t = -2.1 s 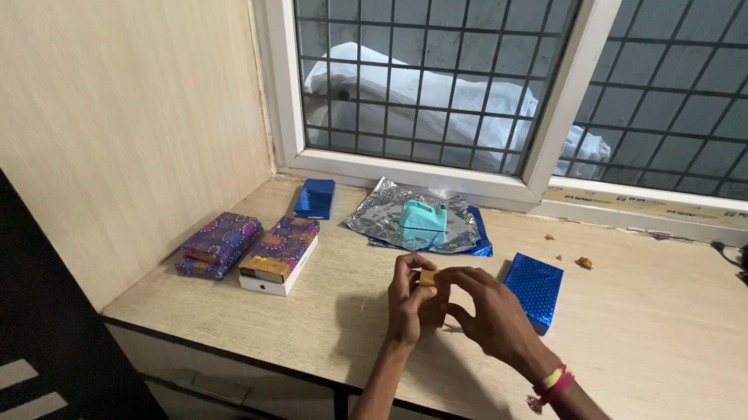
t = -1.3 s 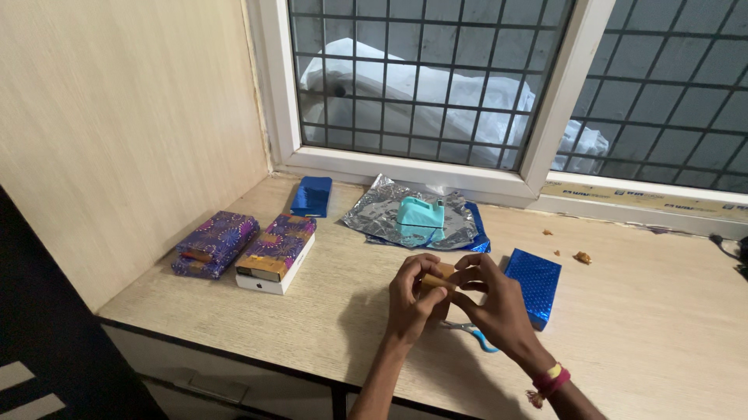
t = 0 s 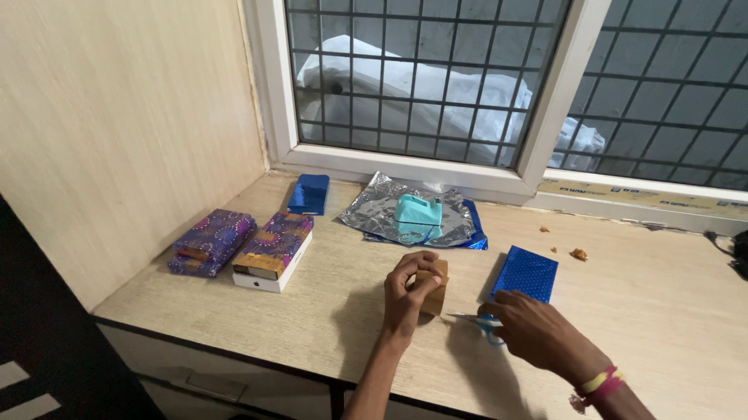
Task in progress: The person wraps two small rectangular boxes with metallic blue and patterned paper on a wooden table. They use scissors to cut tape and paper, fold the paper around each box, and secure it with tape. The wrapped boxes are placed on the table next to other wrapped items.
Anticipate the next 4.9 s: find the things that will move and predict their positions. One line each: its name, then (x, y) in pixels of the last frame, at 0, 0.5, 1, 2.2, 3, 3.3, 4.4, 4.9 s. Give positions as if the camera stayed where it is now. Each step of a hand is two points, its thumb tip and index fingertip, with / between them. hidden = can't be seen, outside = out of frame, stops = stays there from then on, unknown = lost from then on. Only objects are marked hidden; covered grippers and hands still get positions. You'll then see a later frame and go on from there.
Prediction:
brown packing tape roll: (431, 288) (434, 286) (435, 286) (438, 286) (446, 286) (443, 278) (434, 281) (422, 263)
blue-handled scissors: (482, 322) (493, 299) (480, 296) (473, 295) (475, 293) (464, 299) (458, 351) (456, 350)
cut strip of brown tape: hidden hidden hidden hidden hidden hidden (430, 267) (451, 281)
left hand: (438, 280)/(438, 277) (437, 282)/(440, 280) (443, 283)/(444, 282) (445, 285)/(444, 283) (448, 285)/(449, 279) (449, 286)/(450, 278) (441, 268)/(449, 278) (466, 290)/(445, 264)
right hand: (495, 337)/(481, 311) (497, 321)/(488, 285) (485, 322)/(476, 278) (477, 301)/(464, 274) (477, 299)/(467, 284) (468, 307)/(449, 287) (471, 352)/(461, 348) (478, 353)/(467, 345)

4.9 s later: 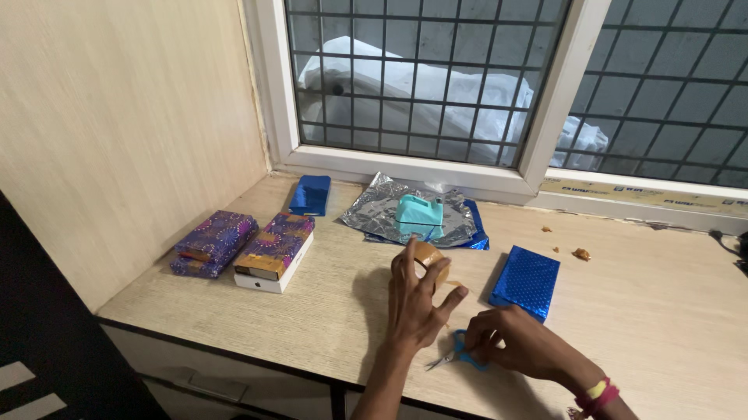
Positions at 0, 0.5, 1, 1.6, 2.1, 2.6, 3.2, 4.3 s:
brown packing tape roll: (423, 264) (401, 255) (401, 258) (377, 276) (386, 282) stops
metallic blue dotted wrapped box: (525, 281) (525, 281) (525, 281) (525, 281) (525, 281) (525, 281) (525, 281) (482, 284)
cut strip of brown tape: (452, 282) (438, 274) (437, 270) (448, 281) (456, 291) (467, 309) (541, 267) (519, 272)
left hand: (468, 291)/(447, 264) (453, 278)/(436, 275) (441, 273)/(435, 267) (424, 272)/(421, 271) (464, 297)/(448, 281) (477, 311)/(457, 290) (457, 295)/(452, 289) (473, 304)/(477, 268)
right hand: (479, 354)/(469, 347) (474, 350)/(468, 341) (472, 347)/(476, 348) (465, 344)/(471, 348) (482, 322)/(475, 316) (483, 319)/(474, 324) (539, 290)/(553, 281) (513, 306)/(526, 283)

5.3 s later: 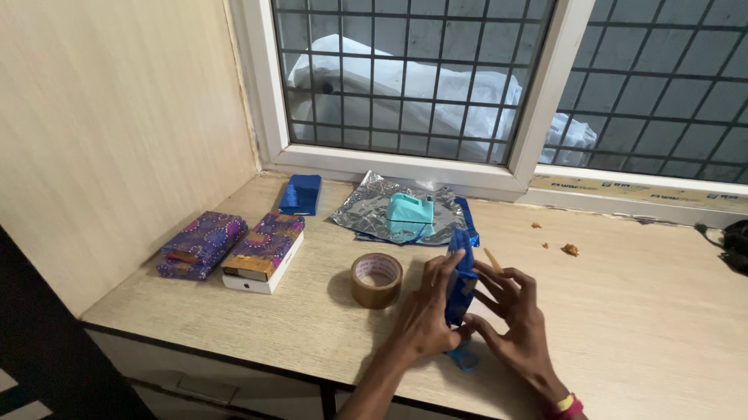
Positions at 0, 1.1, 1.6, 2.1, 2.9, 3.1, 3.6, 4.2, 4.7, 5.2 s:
cut strip of brown tape: (493, 261) (489, 272) (468, 295) (465, 295) (467, 298) stops
left hand: (461, 332)/(456, 255) (457, 301)/(451, 258) (451, 295)/(461, 284) (457, 300)/(464, 286) (463, 308)/(464, 290) (462, 306)/(464, 289) (459, 300)/(465, 289) (467, 304)/(462, 291) (467, 303)/(463, 293) (460, 298)/(464, 291)
right hand: (468, 318)/(498, 270) (488, 298)/(498, 281) (479, 302)/(479, 298) (480, 300)/(477, 289) (482, 299)/(481, 294) (482, 299)/(480, 290) (481, 301)/(476, 290) (476, 304)/(477, 297) (474, 305)/(481, 304) (481, 301)/(485, 295)

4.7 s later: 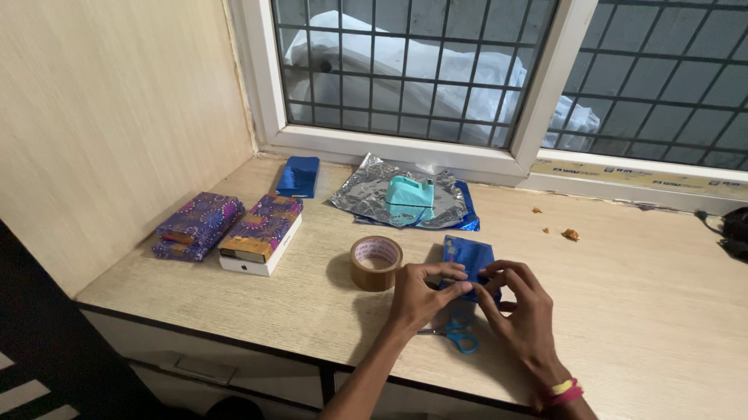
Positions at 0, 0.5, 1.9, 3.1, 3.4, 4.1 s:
left hand: (468, 287)/(464, 278) (461, 283)/(465, 275) (454, 284)/(464, 278) (450, 275)/(457, 274) (462, 289)/(459, 280) (460, 287)/(456, 272)
right hand: (475, 290)/(482, 289) (482, 286)/(486, 280) (491, 286)/(514, 276) (491, 285)/(491, 274) (484, 293)/(473, 279) (488, 297)/(495, 265)

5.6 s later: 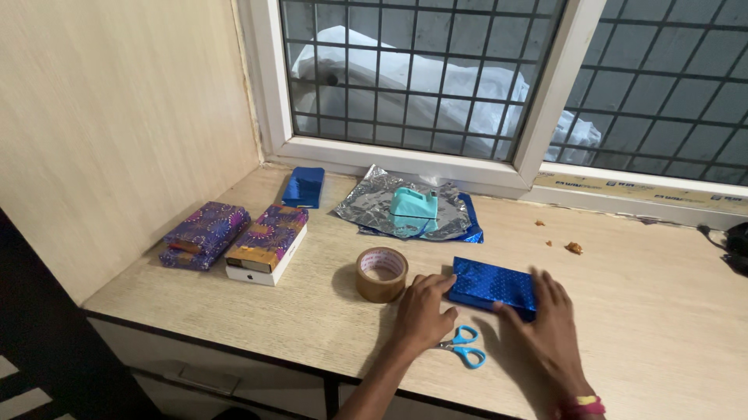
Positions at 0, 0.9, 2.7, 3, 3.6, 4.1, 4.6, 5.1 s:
metallic blue dotted wrapped box: (494, 288) (495, 265) (504, 289) (510, 299) (509, 278) (511, 237) (510, 230) (509, 228)
left hand: (454, 312)/(453, 278) (467, 300)/(467, 268) (472, 312)/(466, 283) (470, 322)/(480, 311) (479, 327)/(482, 296) (489, 282)/(487, 268) (484, 272)/(484, 268) (472, 262)/(472, 255)
right hand: (500, 305)/(537, 269) (548, 245)/(562, 237) unknown

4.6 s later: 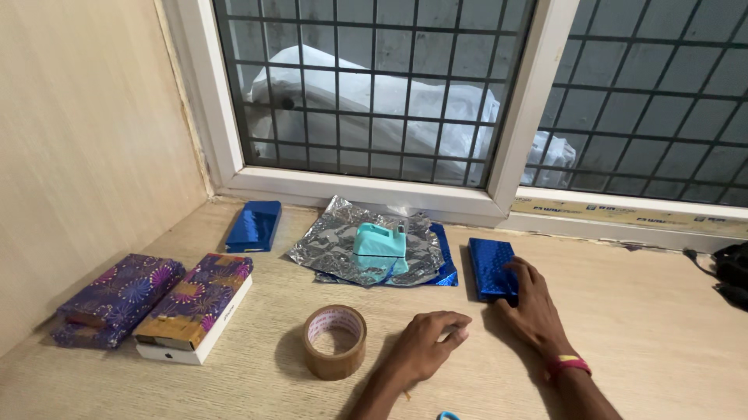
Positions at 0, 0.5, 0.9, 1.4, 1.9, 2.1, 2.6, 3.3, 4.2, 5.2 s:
brown packing tape roll: (334, 342) (334, 342) (334, 342) (340, 346) (289, 341) (236, 368) (223, 370) stops
purple patterned wrapped box with taped end: (195, 300) (195, 300) (195, 300) (195, 300) (195, 300) (195, 300) (195, 300) (368, 276) (429, 345) (442, 340)
left hand: (466, 333)/(466, 323) (450, 323)/(450, 312) (415, 310)/(419, 290) (342, 391)/(340, 348) (268, 390)/(276, 352) (227, 418)/(228, 380) (181, 347)/(121, 323) (358, 321)/(329, 276) (397, 321)/(397, 297) (393, 322)/(391, 313)
right hand: (500, 302)/(506, 267) (481, 294)/(499, 262) (436, 316)/(430, 289) (398, 354)/(402, 327) (424, 349)/(419, 331) (424, 350)/(418, 334) (425, 353)/(421, 335) (467, 322)/(469, 308) (446, 333)/(444, 318) (426, 401)/(408, 386)

